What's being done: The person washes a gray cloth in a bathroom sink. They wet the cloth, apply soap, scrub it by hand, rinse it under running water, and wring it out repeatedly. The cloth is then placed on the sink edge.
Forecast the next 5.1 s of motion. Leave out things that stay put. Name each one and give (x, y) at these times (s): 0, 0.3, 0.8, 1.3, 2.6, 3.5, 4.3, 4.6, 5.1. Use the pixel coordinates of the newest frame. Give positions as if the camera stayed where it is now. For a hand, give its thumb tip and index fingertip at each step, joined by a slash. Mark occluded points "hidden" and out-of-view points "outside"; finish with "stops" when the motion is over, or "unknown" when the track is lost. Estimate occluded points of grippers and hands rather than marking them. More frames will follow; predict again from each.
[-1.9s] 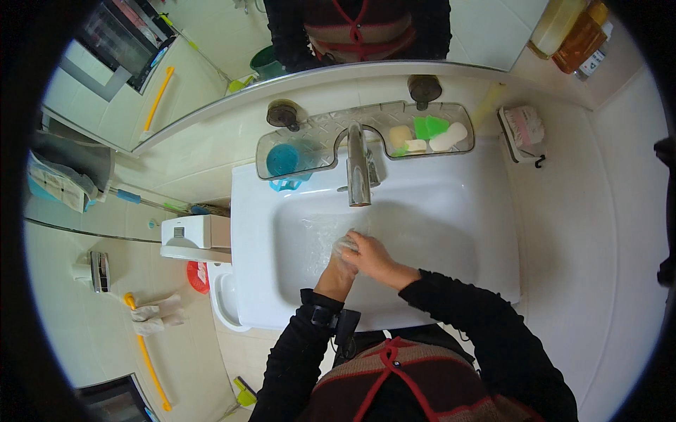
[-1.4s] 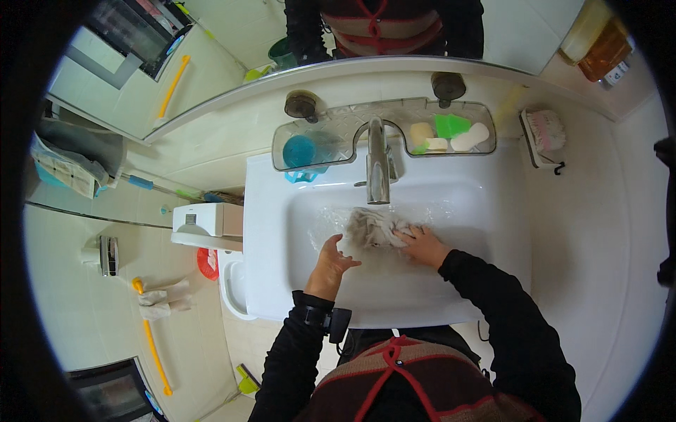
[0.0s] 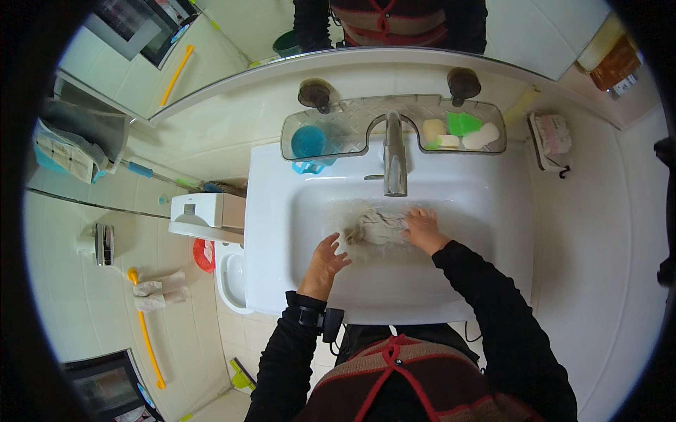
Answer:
gray cloth: (378, 228) (380, 230) (380, 229) (380, 227) (395, 226) (374, 233) (363, 240) (345, 250) (329, 203)
left hand: (333, 233)/(337, 235) (364, 239)/(363, 226) (371, 225)/(359, 225) (345, 234)/(345, 233) (347, 240)/(348, 240) (348, 234)/(356, 229) (347, 241)/(344, 239) (340, 229)/(355, 230) (309, 236)/(316, 234)
right hand: (405, 229)/(406, 221) (395, 231)/(394, 228) (391, 225)/(394, 218) (391, 235)/(391, 228) (404, 247)/(398, 230) (390, 215)/(396, 211) (378, 247)/(379, 237) (333, 252)/(335, 242) (331, 190)/(333, 186)

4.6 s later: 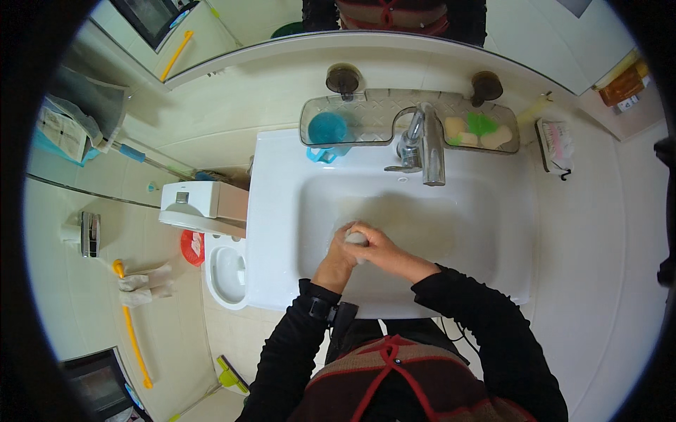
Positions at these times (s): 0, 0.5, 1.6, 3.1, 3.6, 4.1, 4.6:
gray cloth: (357, 243) (339, 194) (394, 252) (365, 229) (393, 246) (391, 252) (388, 221)
left hand: (352, 221)/(366, 222) (315, 228)/(321, 226) (328, 222)/(335, 219) (365, 214)/(379, 211) (401, 235)/(403, 234) (408, 257)/(406, 251) (396, 244)/(372, 219)
right hand: (346, 244)/(346, 234) (342, 181)/(343, 178) (404, 281)/(401, 269) (376, 217)/(374, 209) (383, 222)/(372, 224) (374, 220)/(371, 227) (391, 226)/(382, 221)

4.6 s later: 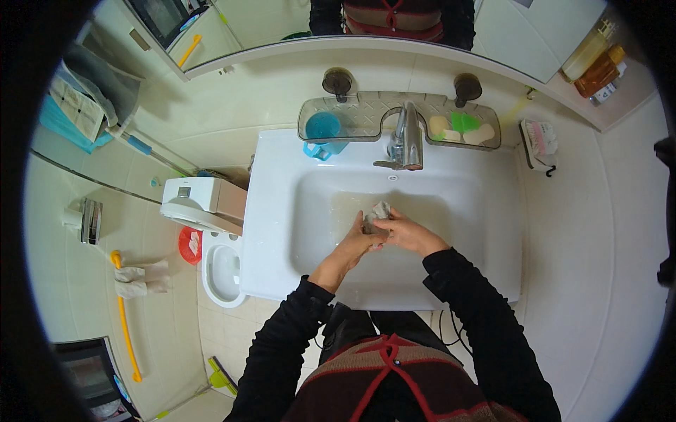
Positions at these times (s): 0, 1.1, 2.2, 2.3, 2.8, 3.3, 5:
gray cloth: (377, 216) (361, 179) (361, 220) (366, 213) (360, 230) (323, 224) (379, 208)
left hand: (383, 236)/(362, 215) (289, 244)/(294, 235) (326, 219)/(324, 214) (319, 216)/(316, 209) (356, 216)/(356, 206) (284, 202)/(285, 190) (363, 270)/(364, 255)
right hand: (379, 219)/(371, 217) (350, 173)/(372, 184) (392, 214)/(396, 215) (403, 213)/(406, 213) (365, 239)/(372, 213) (387, 223)/(386, 216) (472, 186)/(466, 179)

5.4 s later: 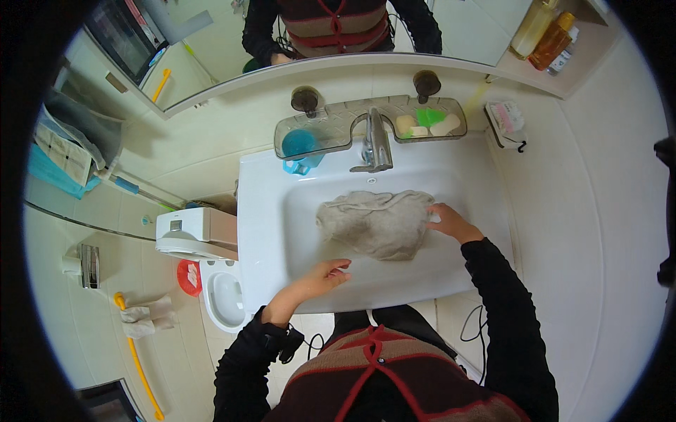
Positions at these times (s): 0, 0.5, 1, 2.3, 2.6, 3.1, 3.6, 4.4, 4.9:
gray cloth: (376, 224) (363, 223) (379, 230) (348, 241) (349, 227) (370, 219) (369, 225) (364, 214) (366, 224)
left hand: (349, 277)/(350, 264) (345, 275)/(345, 268) (342, 262)/(340, 254) (353, 238)/(345, 220) (357, 235)/(354, 226) (336, 224)/(337, 221) (336, 233)/(338, 234) (358, 230)/(359, 223) (333, 229)/(330, 233)
right hand: (427, 225)/(427, 207) (394, 264)/(394, 241) (371, 254)/(363, 247) (343, 238)/(342, 234) (347, 223)/(349, 219) (400, 229)/(399, 208) (391, 236)/(383, 227) (353, 226)/(357, 224) (387, 232)/(382, 214)

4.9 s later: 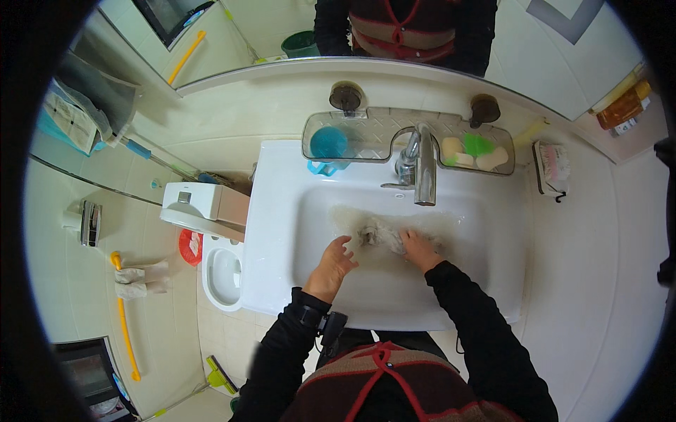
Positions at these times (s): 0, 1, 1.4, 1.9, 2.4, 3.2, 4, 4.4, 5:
gray cloth: (382, 235) (385, 241) (378, 251) (368, 253) (369, 246) (367, 245) (357, 236) (352, 238) (347, 259)
left hand: (348, 236)/(344, 237) (375, 225)/(388, 228) (382, 244)/(390, 245) (382, 257)/(383, 246) (379, 247)/(384, 248) (386, 249)/(384, 256) (367, 259)/(352, 226) (321, 229)/(329, 228) (300, 244)/(298, 233)
right hand: (403, 248)/(401, 228) (392, 222)/(384, 219) (367, 230)/(364, 232) (353, 237)/(353, 233) (359, 230)/(347, 219) (358, 228)/(354, 232) (356, 235)/(366, 215) (381, 241)/(380, 223) (380, 276)/(387, 252)

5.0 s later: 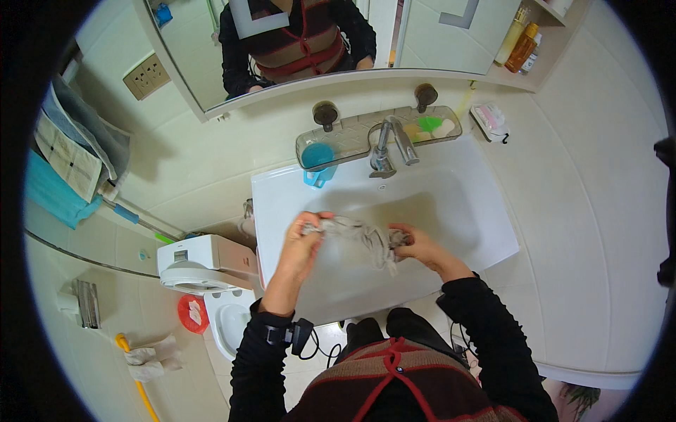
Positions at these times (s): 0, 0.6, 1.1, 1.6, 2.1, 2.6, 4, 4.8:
gray cloth: (364, 237) (367, 245) (410, 225) (505, 186) (476, 237) (441, 230) (295, 278) (283, 275)
left hand: (324, 233)/(321, 223) (349, 233)/(346, 220) (346, 232)/(343, 226) (432, 201)/(429, 168) (468, 221)/(464, 186) (357, 276)/(350, 273) (342, 310)/(338, 299) (317, 319)/(304, 309)
right hand: (394, 245)/(392, 227) (415, 250)/(409, 229) (453, 185)/(452, 183) (496, 164)/(492, 160) (508, 196)/(499, 190) (498, 198)/(496, 197) (325, 203)/(321, 206) (302, 247)/(296, 233)

